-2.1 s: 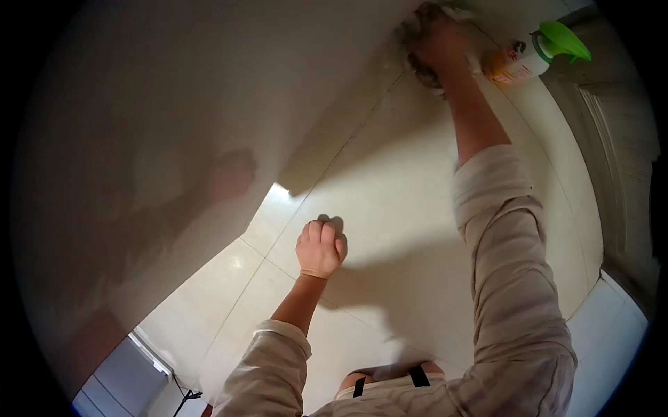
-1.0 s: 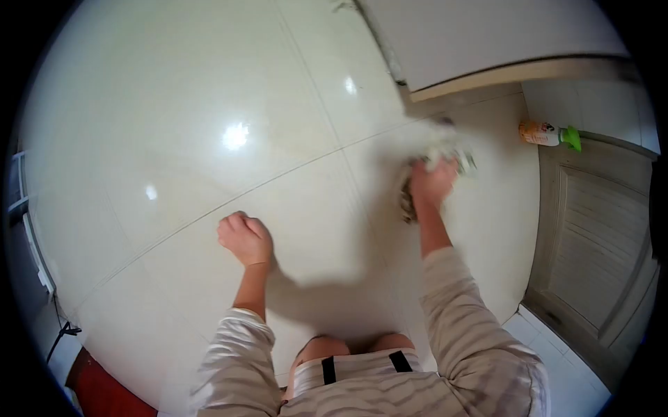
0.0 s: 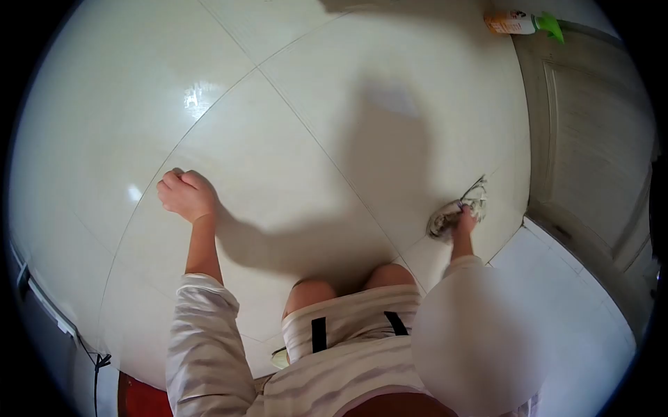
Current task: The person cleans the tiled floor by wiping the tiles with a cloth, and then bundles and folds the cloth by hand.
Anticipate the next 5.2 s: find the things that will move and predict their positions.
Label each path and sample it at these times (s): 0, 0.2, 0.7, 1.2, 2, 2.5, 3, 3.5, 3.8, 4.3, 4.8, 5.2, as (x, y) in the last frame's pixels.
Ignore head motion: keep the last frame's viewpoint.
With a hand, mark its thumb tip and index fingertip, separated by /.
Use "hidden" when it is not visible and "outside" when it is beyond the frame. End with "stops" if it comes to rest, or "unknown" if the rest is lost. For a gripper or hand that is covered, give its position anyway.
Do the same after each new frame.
white floral cloth: (455, 213) (451, 167) (362, 213) (459, 255) (313, 266) (284, 206) (243, 178) (238, 157) (240, 145) (239, 166) (404, 156) (368, 50)
left hand: (183, 175)/(178, 171) (189, 170)/(183, 167) (261, 298)/(243, 290) (304, 348)/(299, 342) (312, 291)/(296, 270) (272, 235)/(247, 212) (215, 191)/(185, 164) (236, 192)/(211, 171) (236, 189)/(206, 168) (237, 195)/(203, 177) (397, 206)/(411, 184) (226, 195)/(208, 175)
right hand: (466, 203)/(470, 204) (436, 169)/(459, 166) (382, 226)/(379, 202) (462, 248)/(470, 253) (341, 279)/(337, 260) (276, 233)/(252, 217) (226, 184)/(188, 157) (244, 185)/(211, 152) (243, 186)/(212, 149) (244, 185)/(213, 151) (425, 173)/(449, 148) (389, 26)/(425, 24)

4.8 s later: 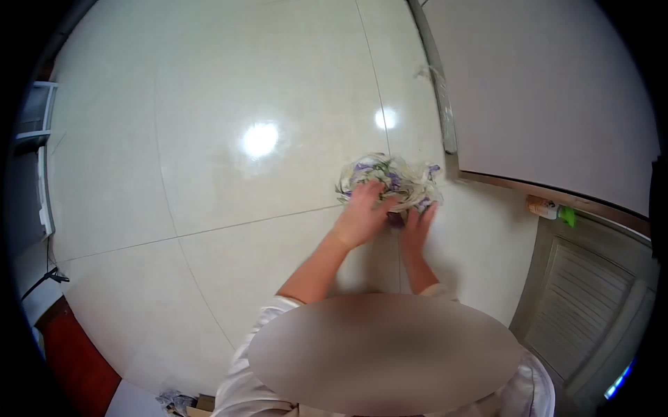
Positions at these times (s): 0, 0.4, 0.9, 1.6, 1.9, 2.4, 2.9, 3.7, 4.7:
white floral cloth: (388, 186) (387, 116) (279, 84) (377, 129) (265, 80) (246, 76) (246, 83) (231, 330) (198, 127)
left hand: (373, 216)/(385, 197) (267, 164)/(264, 144) (287, 187)/(285, 169) (287, 184)/(284, 166) (291, 188)/(287, 168) (286, 193)/(281, 170) (299, 345)/(281, 328) (224, 344)/(226, 322) (302, 355)/(294, 344)
right hand: (403, 207)/(427, 197) (403, 102)/(429, 107) (279, 59)/(290, 43) (373, 139)/(407, 114) (255, 99)/(278, 60) (244, 96)/(248, 57) (239, 87)/(246, 49) (219, 326)/(210, 314) (197, 143)/(199, 122)

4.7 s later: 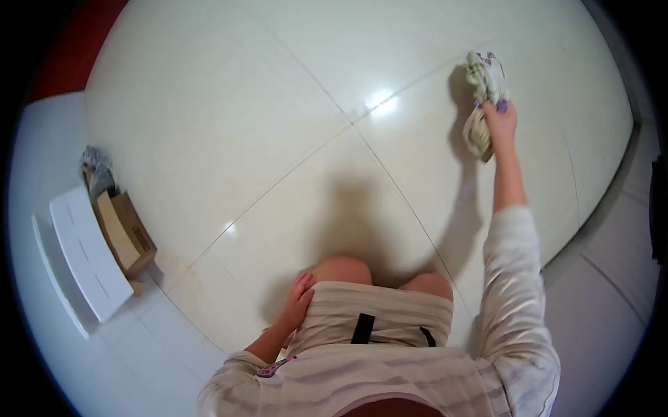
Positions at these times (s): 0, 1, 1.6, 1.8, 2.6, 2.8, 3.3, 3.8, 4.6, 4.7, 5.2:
white floral cloth: (484, 102) (443, 65) (223, 209) (214, 152) (390, 40) (391, 41) (188, 158) (229, 25) (284, 13) (248, 54) (368, 3)
left hand: (307, 293)/(308, 276) (297, 202)/(298, 183) (303, 201)/(303, 187) (309, 212)/(309, 193) (268, 177)/(263, 159) (253, 148)/(246, 131) (255, 153)/(252, 138) (260, 160)/(257, 141) (260, 158)/(256, 139) (259, 157)/(256, 139) (249, 160)/(247, 141)
right hand: (473, 107)/(483, 97) (443, 64)/(450, 52) (219, 223)/(209, 218) (215, 162)/(208, 154) (391, 56)/(394, 33) (392, 52)/(396, 31) (186, 170)/(177, 164) (231, 34)/(227, 20) (297, 21)/(296, 5) (244, 70)/(235, 57) (367, 15)/(367, 1)

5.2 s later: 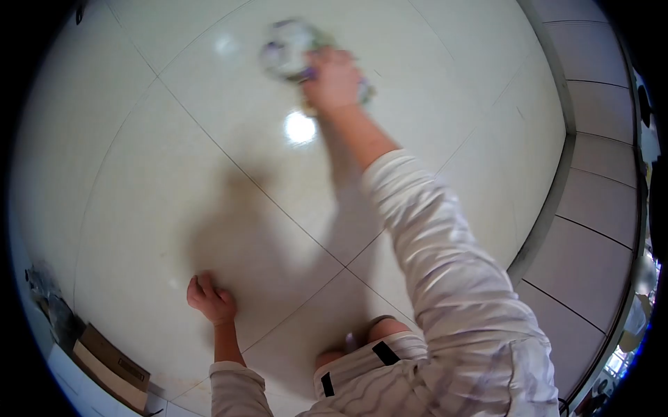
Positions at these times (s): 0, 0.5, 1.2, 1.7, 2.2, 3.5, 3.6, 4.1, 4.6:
white floral cloth: (311, 63) (409, 130) (436, 87) (455, 72) (447, 70) outside outside (412, 16) (182, 4)
left hand: (214, 290)/(203, 271) (211, 288)/(199, 270) (315, 130)/(317, 107) (299, 164)/(297, 137) (245, 109)/(236, 87) (244, 113)/(236, 89) (244, 111)/(235, 87) (177, 106)/(166, 87) (166, 111)/(156, 92)
right hand: (311, 82)/(309, 59) (421, 169)/(431, 143) (431, 100)/(433, 80) (452, 90)/(458, 70) (452, 90)/(454, 69) outside outside (406, 30)/(409, 10) (194, 14)/outside

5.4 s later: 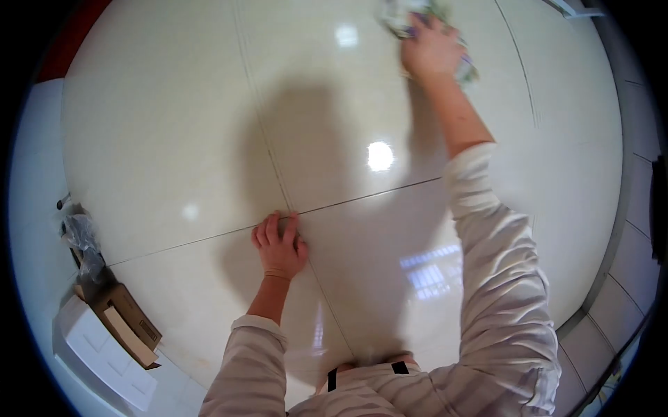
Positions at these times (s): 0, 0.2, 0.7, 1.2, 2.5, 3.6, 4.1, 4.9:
white floral cloth: (426, 33) (532, 120) (551, 247) (419, 243) (527, 278) (569, 276) (457, 332) (478, 386)
left hand: (298, 239)/(295, 215) (297, 240)/(294, 216) (289, 228)/(288, 203) (294, 226)/(292, 201) (493, 208)/(506, 194) (498, 204)/(512, 189) stops
right hand: (413, 41)/(415, 19) (523, 124)/(533, 109) (552, 248)/(562, 242) (398, 269)/(405, 252) (510, 309)/(527, 291) (555, 292)/(568, 285) (449, 348)/(457, 338) (477, 393)/(478, 389)

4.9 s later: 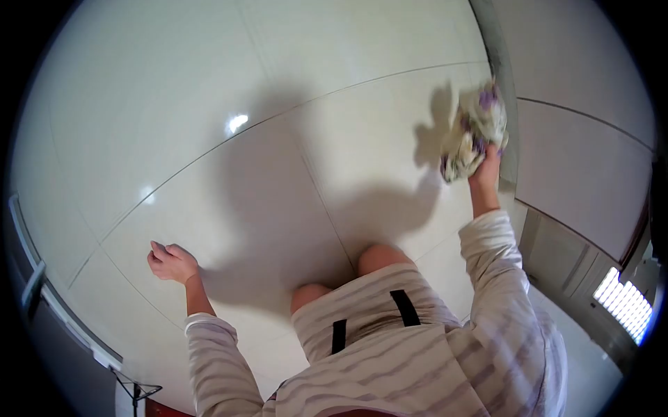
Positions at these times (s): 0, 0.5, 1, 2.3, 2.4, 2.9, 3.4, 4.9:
white floral cloth: (474, 130) (440, 228) (349, 15) (434, 9) outside outside (466, 212) outside
left hand: (166, 247)/(151, 241) (194, 123)/(187, 103) (191, 123)/(184, 105) (189, 131)/(182, 108) (188, 132)/(181, 110) (188, 132)/(181, 110) (190, 124)/(181, 103) (360, 72)/(363, 54)
right hand: (485, 141)/(482, 129) (441, 220)/(448, 226) (326, 23)/(346, 9) (419, 9)/(432, 7) outside outside (476, 205)/(480, 213) outside

